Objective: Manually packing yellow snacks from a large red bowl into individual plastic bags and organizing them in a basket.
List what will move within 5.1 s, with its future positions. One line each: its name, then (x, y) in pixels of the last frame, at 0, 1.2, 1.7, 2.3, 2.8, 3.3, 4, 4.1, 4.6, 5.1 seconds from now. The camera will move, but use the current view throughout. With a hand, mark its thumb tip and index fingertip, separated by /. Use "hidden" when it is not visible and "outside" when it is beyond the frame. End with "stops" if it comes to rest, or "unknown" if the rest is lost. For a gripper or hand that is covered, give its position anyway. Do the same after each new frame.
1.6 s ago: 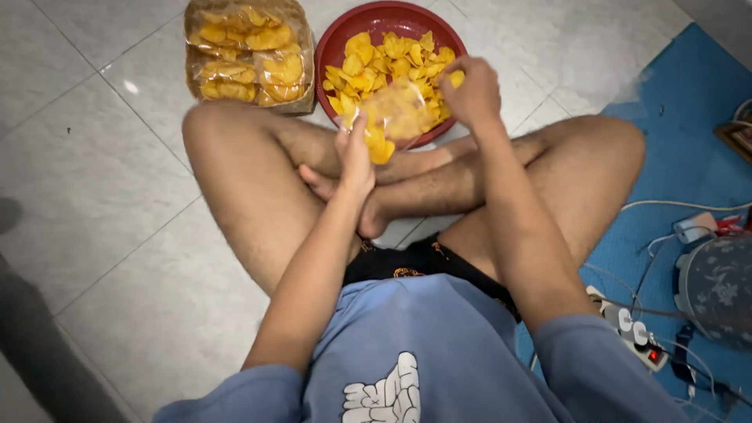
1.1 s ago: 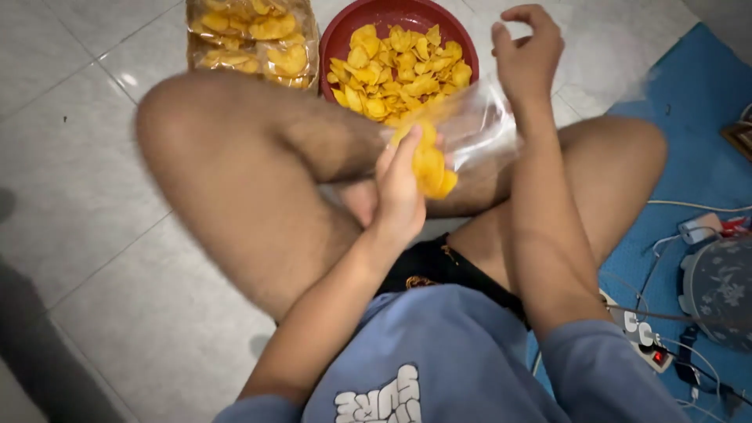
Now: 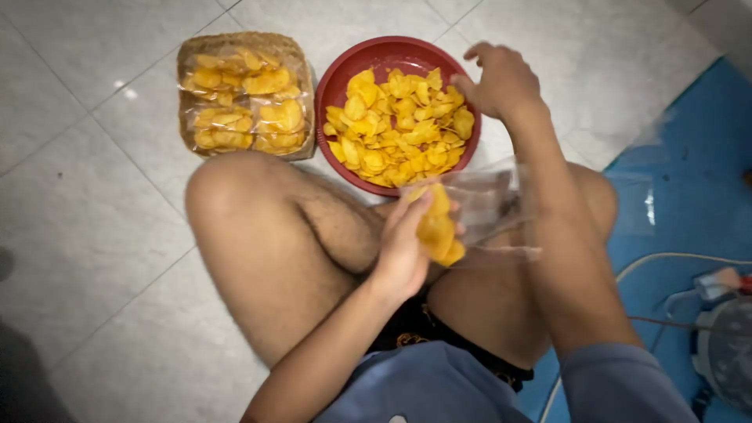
clear plastic bag of yellow chips: (461, 220) (392, 89) (388, 99) (388, 98) (389, 96) (392, 99) (396, 106) (396, 106) (411, 112) (408, 112)
small yellow chip: hidden hidden hidden hidden hidden hidden (462, 91) (462, 87) (429, 101) hidden
left hand: (426, 197)/(436, 181) (376, 72)/(371, 74) (363, 86)/(356, 88) (369, 84)/(363, 84) (372, 81)/(368, 83) (375, 81)/(371, 85) (382, 88)/(376, 92) (381, 89)/(375, 92) (413, 104)/(403, 99) (409, 106)/(400, 102)
right hand: (460, 82)/(472, 58) (430, 138)/(448, 134) (443, 135)/(446, 126) (419, 131)/(425, 115) (408, 136)/(425, 121) (443, 105)/(433, 99) (460, 93)/(463, 79) (461, 88)/(464, 72) (433, 113)/(433, 81) (428, 114)/(432, 107)

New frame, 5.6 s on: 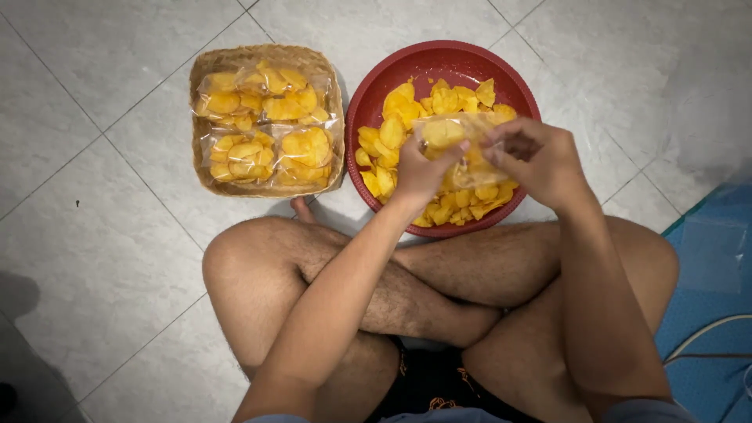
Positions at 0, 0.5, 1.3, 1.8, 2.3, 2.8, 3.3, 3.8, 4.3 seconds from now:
clear plastic bag of yellow chips: (462, 147) (462, 135) (449, 137) (437, 108) (444, 117) (445, 124) (443, 123) stops
left hand: (470, 144)/(451, 128) (466, 140)/(447, 119) (448, 130)/(431, 117) (408, 94)/(407, 93) (430, 101)/(420, 100) (426, 110)/(428, 109) (435, 104)/(410, 106) (430, 106)/(411, 107) (429, 108)/(417, 105)
right hand: (485, 157)/(485, 138) (503, 127)/(499, 124) (492, 141)/(479, 144) (472, 164)/(482, 138) (474, 155)/(486, 133) (463, 154)/(468, 140) (454, 169)/(466, 141) (464, 152)/(475, 145) (481, 142)/(484, 132)

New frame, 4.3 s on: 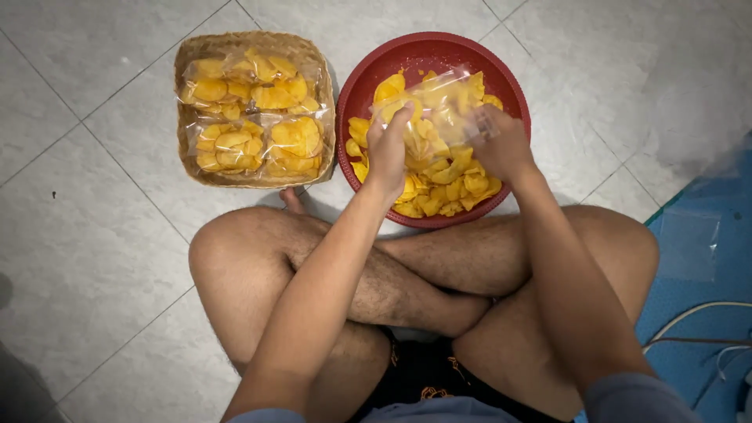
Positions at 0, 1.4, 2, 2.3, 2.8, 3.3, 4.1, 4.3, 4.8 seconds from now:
clear plastic bag of yellow chips: (430, 114) (453, 134) (449, 128) (446, 127) (440, 123) (442, 125) (442, 127) (439, 125) (431, 115)
left hand: (420, 101)/(408, 99) (460, 121)/(447, 101) (450, 119)/(437, 108) (450, 117)/(433, 105) (446, 117)/(428, 104) (448, 117)/(428, 105) (446, 118)/(427, 105) (445, 116)/(426, 103) (439, 110)/(414, 96)
right hand: (469, 139)/(472, 129) (467, 126)/(470, 118) (505, 104)/(507, 93) (470, 142)/(490, 97) (454, 155)/(475, 133) (452, 152)/(474, 136) (469, 177)/(468, 159) (451, 157)/(465, 147) (508, 98)/(505, 99)

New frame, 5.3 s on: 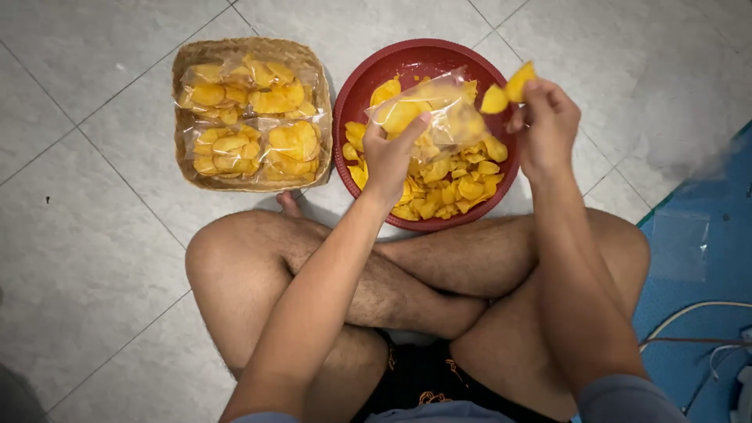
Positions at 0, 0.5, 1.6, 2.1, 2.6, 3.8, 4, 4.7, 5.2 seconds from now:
clear plastic bag of yellow chips: (423, 115) (437, 127) (438, 128) (438, 134) (445, 131) (442, 145) (442, 146) (421, 112) (420, 113)
large yellow chip: (519, 82) (472, 116) (468, 117) (470, 114) (467, 105) hidden hidden hidden hidden
left hand: (435, 114)/(406, 96) (457, 128)/(424, 97) (449, 129)/(419, 99) (443, 136)/(414, 98) (448, 129)/(418, 100) (463, 128)/(439, 115) (459, 130)/(436, 118) (393, 104)/(397, 94) (395, 102)/(381, 102)
right hand: (532, 83)/(527, 82) (479, 118)/(478, 118) (479, 119)/(476, 116) (479, 114)/(481, 108) (488, 111)/(484, 96) (457, 128)/(457, 119) (455, 133)/(454, 123) (522, 107)/(524, 93) (470, 145)/(469, 127)

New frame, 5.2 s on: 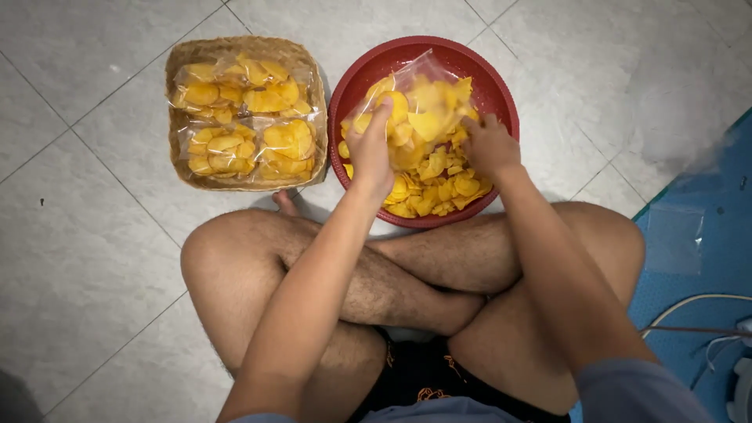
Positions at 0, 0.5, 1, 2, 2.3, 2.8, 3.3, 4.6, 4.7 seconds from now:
clear plastic bag of yellow chips: (416, 109) (419, 115) (420, 116) (445, 124) (446, 131) (446, 137) (447, 133) (431, 115) (431, 115)
left hand: (391, 98)/(377, 99) (390, 103)/(374, 105) (393, 105)/(377, 106) (432, 109)/(426, 99) (436, 116)/(433, 104) (448, 124)/(436, 104) (450, 122)/(437, 104) (416, 100)/(413, 87) (410, 99)/(413, 88)
right hand: (468, 141)/(466, 123) (445, 150)/(458, 121) (444, 145)/(458, 136) (474, 126)/(479, 102) (467, 133)/(468, 111) (475, 148)/(461, 138) (484, 121)/(473, 101) (463, 150)/(460, 128) (463, 155)/(461, 133)

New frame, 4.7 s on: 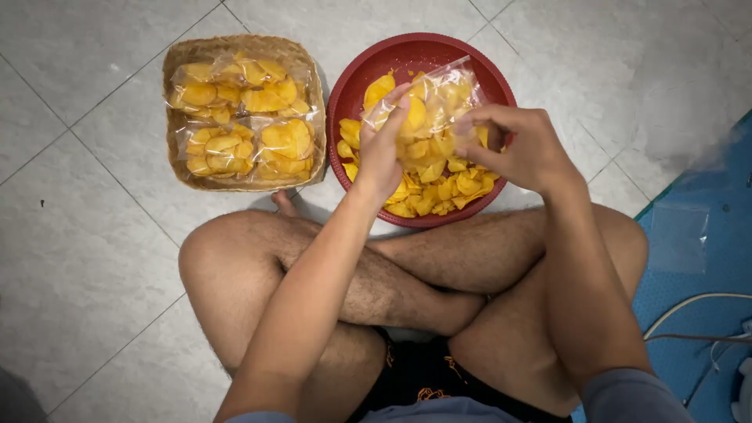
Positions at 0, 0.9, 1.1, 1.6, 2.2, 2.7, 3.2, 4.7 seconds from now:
clear plastic bag of yellow chips: (428, 113) (473, 119) (465, 133) (452, 121) (446, 115) (446, 119) (445, 119) (461, 144)
left hand: (407, 97)/(409, 85) (439, 145)/(449, 91) (451, 126)/(448, 106) (416, 104)/(437, 93) (402, 94)/(429, 87) (407, 98)/(434, 106) (426, 98)/(432, 87) (418, 111)/(431, 124)
right hand: (460, 152)/(459, 131) (516, 110)/(531, 120) (492, 125)/(512, 133) (488, 109)/(513, 68) (492, 93)/(488, 98) (482, 100)/(466, 97) (493, 96)/(475, 84) (517, 112)/(514, 118)

